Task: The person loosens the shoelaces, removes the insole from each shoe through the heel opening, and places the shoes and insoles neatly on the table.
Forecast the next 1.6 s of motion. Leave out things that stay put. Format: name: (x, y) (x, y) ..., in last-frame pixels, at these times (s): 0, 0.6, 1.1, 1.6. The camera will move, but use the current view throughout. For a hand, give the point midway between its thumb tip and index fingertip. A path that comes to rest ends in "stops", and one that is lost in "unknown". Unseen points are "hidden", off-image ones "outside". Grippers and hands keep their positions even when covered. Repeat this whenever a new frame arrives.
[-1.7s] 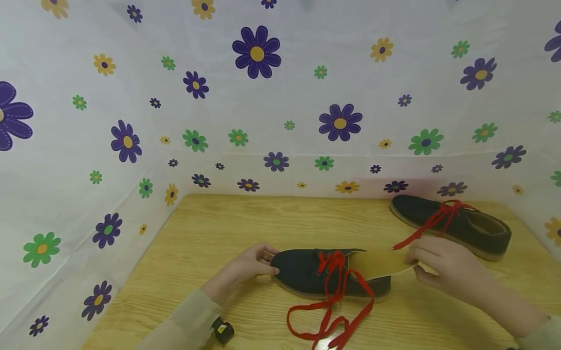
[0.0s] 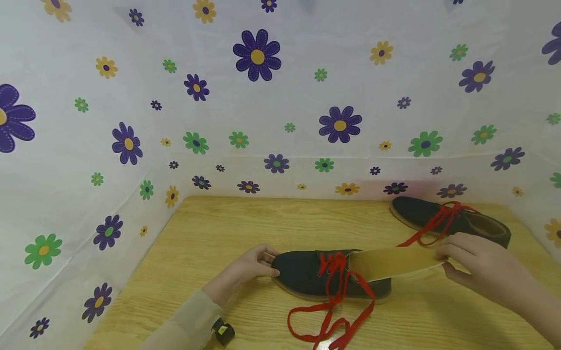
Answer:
right hand: (422, 256) (430, 257) (434, 256) (440, 257)

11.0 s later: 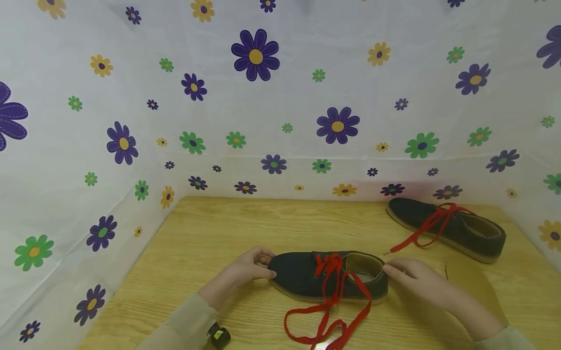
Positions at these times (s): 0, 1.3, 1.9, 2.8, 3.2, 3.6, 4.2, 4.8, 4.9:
navy shoe with loose red laces: (328, 275) (316, 286) (301, 268) (271, 239) (262, 243) (260, 246) (256, 243) (248, 233) (247, 233)
left hand: (268, 261) (262, 252) (255, 226) (241, 199) (238, 206) (237, 214) (240, 229) (232, 223) (232, 222)
right hand: (367, 262) (354, 286) (333, 278) (287, 252) (275, 259) (269, 261) (258, 258) (247, 249) (245, 248)

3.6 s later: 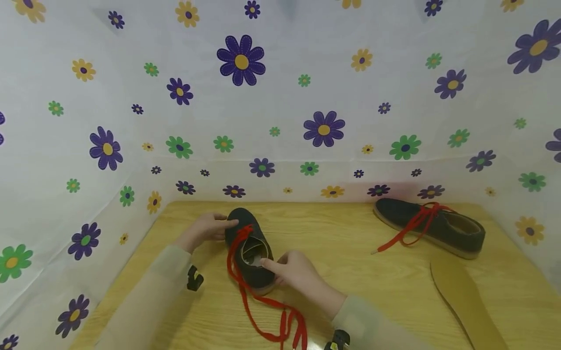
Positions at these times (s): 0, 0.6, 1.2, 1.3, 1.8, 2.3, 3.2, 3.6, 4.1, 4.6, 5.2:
navy shoe with loose red laces: (249, 249) (245, 246) (237, 237) stops
left hand: (226, 218) (229, 232) (222, 227) (221, 225) (218, 225) (217, 223) (220, 202) (228, 199) (244, 201) (262, 206) (277, 216)
right hand: (259, 264) (247, 262) (236, 253) (234, 252) (229, 251) (237, 243) (264, 221) (276, 215) (293, 211) (311, 209) (331, 208)

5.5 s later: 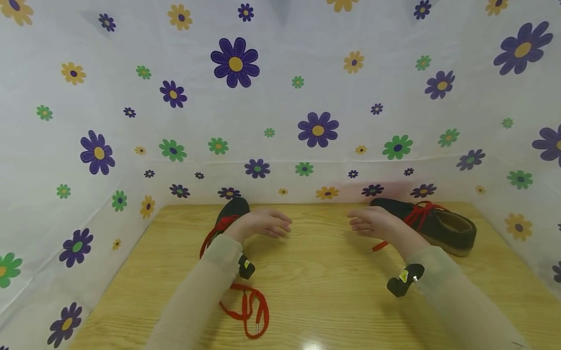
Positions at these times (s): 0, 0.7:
left hand: (280, 221) (300, 226)
right hand: (336, 211) (362, 216)

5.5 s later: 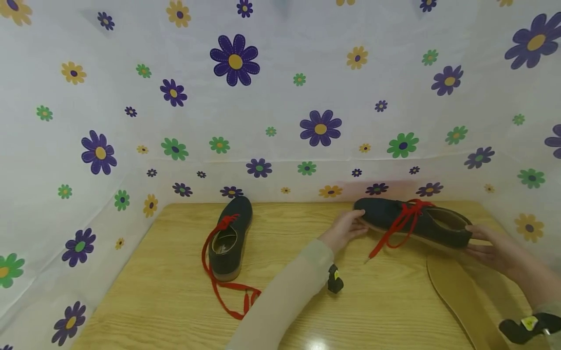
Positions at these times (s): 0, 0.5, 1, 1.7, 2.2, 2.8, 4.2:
navy shoe with red laces: (414, 223) (411, 225) (399, 228) (377, 236) (360, 246) (341, 263) (327, 287)
left hand: (350, 211) (348, 212) (334, 217) (310, 231) (287, 248) (270, 271) (261, 292)

